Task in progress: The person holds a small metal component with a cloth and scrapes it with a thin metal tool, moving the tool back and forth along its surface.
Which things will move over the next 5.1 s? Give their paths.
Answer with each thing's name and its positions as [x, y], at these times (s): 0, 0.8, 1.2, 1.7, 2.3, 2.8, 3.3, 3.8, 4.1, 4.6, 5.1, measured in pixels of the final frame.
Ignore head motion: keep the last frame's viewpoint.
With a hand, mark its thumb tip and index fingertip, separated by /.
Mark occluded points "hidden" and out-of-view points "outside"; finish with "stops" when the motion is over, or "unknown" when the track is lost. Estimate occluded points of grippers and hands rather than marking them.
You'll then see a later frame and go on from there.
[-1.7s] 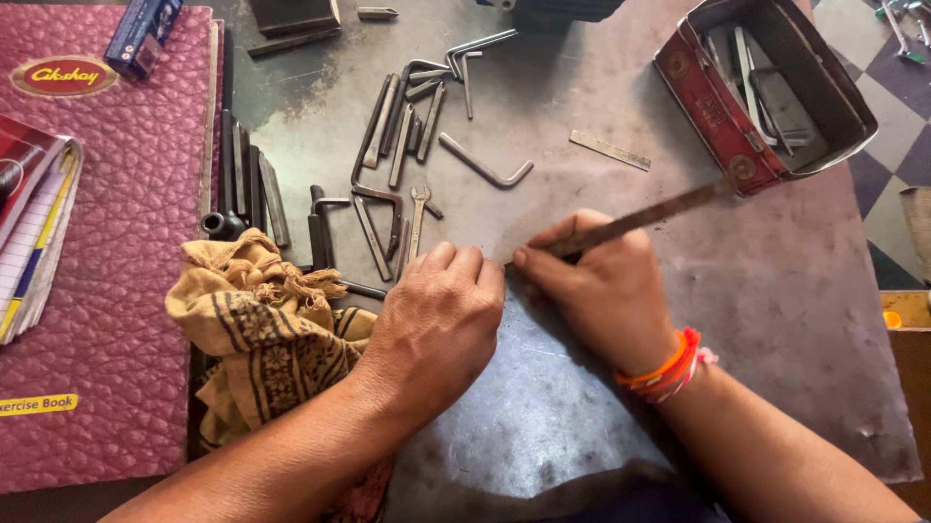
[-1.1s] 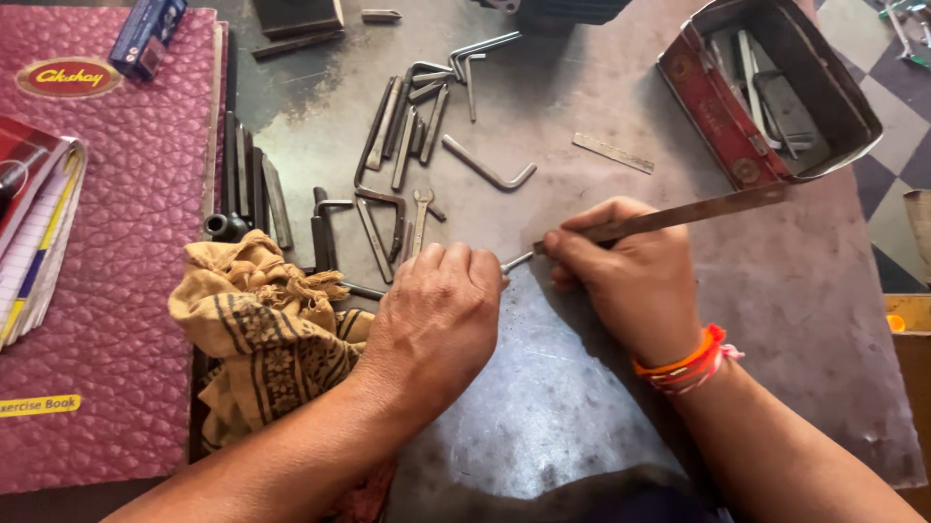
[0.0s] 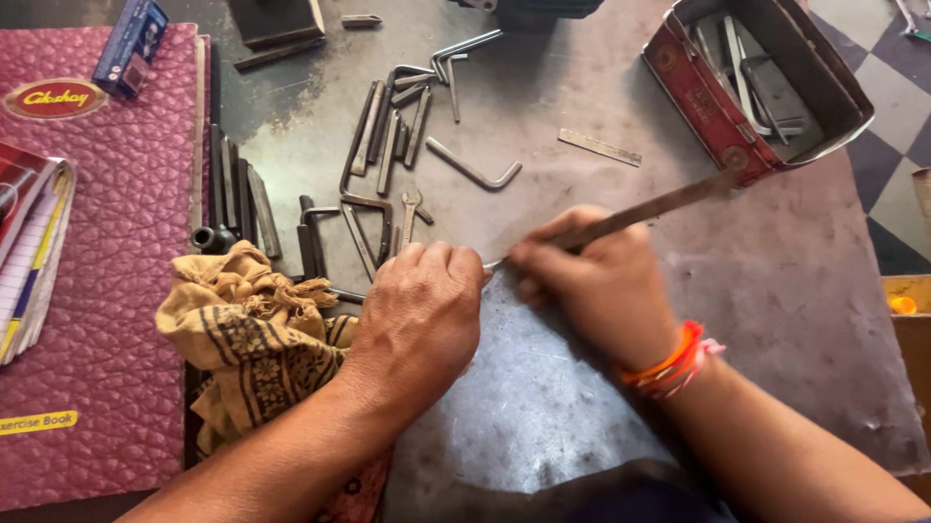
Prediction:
thin rusty metal blade: [626, 218] [597, 218] [601, 205] stops
small silver metal pin: [490, 267] [510, 264] [526, 257] [532, 265] hidden hidden hidden hidden hidden hidden hidden
tan patterned cloth: [265, 349] [265, 349] [265, 349] [135, 456] [348, 329] [345, 327] [358, 328] [358, 335] [345, 325] [336, 321] [353, 328]
left hand: [472, 283]/[464, 285] [489, 269]/[473, 275] [461, 284]/[415, 208] [159, 488]/[150, 457] [524, 308]/[504, 299] [511, 307]/[512, 292] [485, 302]/[506, 301] [517, 320]/[508, 297] [497, 295]/[470, 248] [491, 322]/[493, 296] [524, 343]/[527, 287]
right hand: [524, 254]/[529, 252] [594, 242]/[598, 193] [562, 263]/[558, 255] [567, 270]/[565, 264] [560, 330]/[533, 312] [550, 337]/[534, 304] [533, 317]/[539, 297] [527, 320]/[525, 307] [548, 275]/[536, 257] [536, 335]/[537, 301] [557, 321]/[560, 295]

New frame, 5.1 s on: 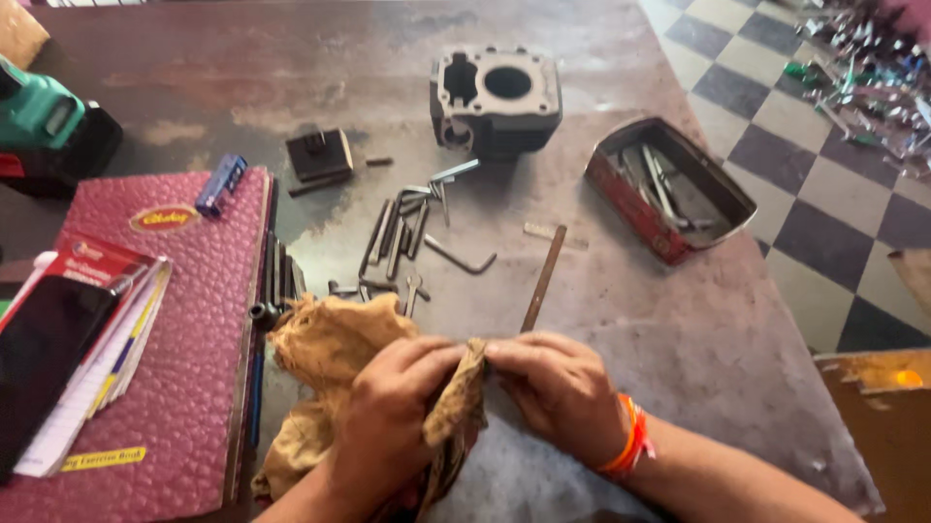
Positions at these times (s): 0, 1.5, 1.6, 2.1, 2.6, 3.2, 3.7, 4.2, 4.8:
thin rusty metal blade: [544, 279] [544, 279] [544, 279] [544, 279] [544, 279] [544, 279] [544, 279] [530, 291] [533, 299]
small silver metal pin: hidden hidden hidden hidden hidden [484, 359] [481, 383] [472, 376] [473, 378]
tan patterned cloth: [342, 378] [368, 384] [364, 384] [395, 404] [415, 396] [416, 388] [361, 383] stops
left hand: [467, 388]/[466, 344] [465, 388]/[461, 380] [470, 399]/[472, 385] [453, 382]/[464, 389] [446, 378]/[452, 386] [451, 367]/[447, 336] [475, 391]/[473, 372] [473, 389]/[468, 377] [473, 391]/[469, 380]
right hand: [496, 373]/[489, 348] [488, 399]/[500, 398] [491, 388]/[499, 415] [487, 402]/[472, 388] [477, 401]/[466, 386] [484, 374]/[471, 359] [480, 399]/[462, 386] [529, 316]/[529, 294] [571, 329]/[562, 300]

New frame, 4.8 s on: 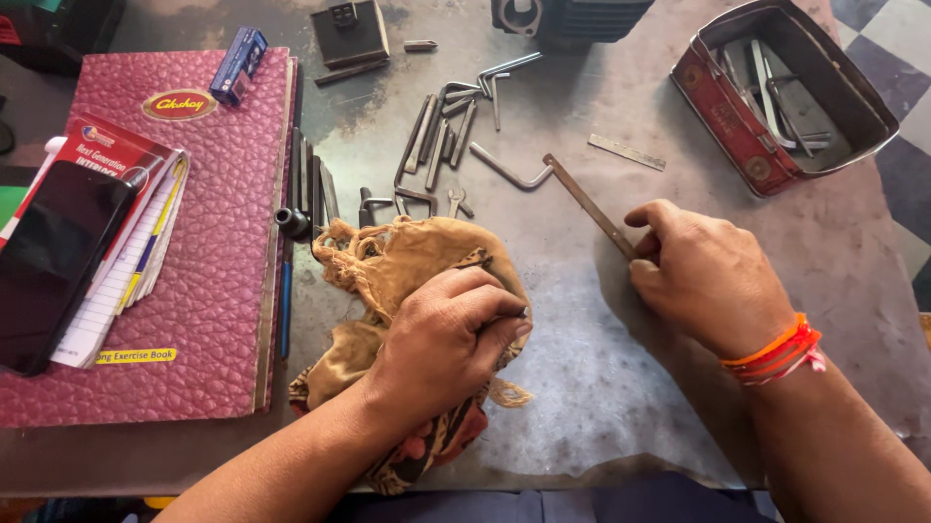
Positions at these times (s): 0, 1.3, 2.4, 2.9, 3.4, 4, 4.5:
thin rusty metal blade: [602, 221] [627, 232] [618, 238] [599, 235] [609, 235] [605, 245] [614, 249]
right hand: [644, 260]/[636, 224] [567, 284]/[586, 243] [560, 292]/[578, 251] [546, 304]/[558, 266] [549, 297]/[561, 261] [555, 301]/[566, 267] [558, 300]/[573, 267]

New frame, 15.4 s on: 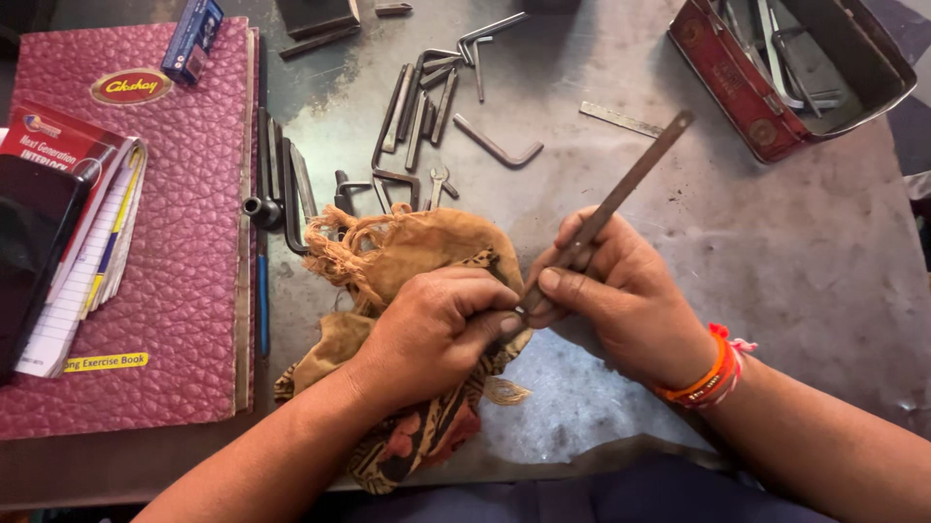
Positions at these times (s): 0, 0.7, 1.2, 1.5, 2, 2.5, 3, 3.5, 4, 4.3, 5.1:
thin rusty metal blade: [607, 209] [605, 213] [588, 216] [593, 219] [596, 217] [588, 214] [590, 216] [613, 210] [596, 221] [598, 222] [591, 216]
small silver metal pin: [519, 308] [520, 313] [516, 320] [514, 316] [515, 317] [515, 320] [517, 321] stops
left hand: [515, 323]/[514, 310] [519, 330]/[513, 317] [520, 340]/[509, 326] [518, 333]/[507, 322] [519, 334]/[508, 326] [519, 338]/[506, 327] [517, 338]/[507, 325] [523, 339]/[515, 330] [519, 341]/[511, 327] [521, 341]/[508, 330] [523, 347]/[505, 332]
right hand: [552, 277]/[560, 242] [552, 278]/[560, 243] [542, 294]/[544, 255] [542, 287]/[547, 251] [541, 283]/[548, 248] [539, 293]/[542, 256] [542, 291]/[547, 257] [564, 270]/[567, 236] [544, 291]/[552, 257] [545, 292]/[550, 257] [541, 297]/[544, 262]

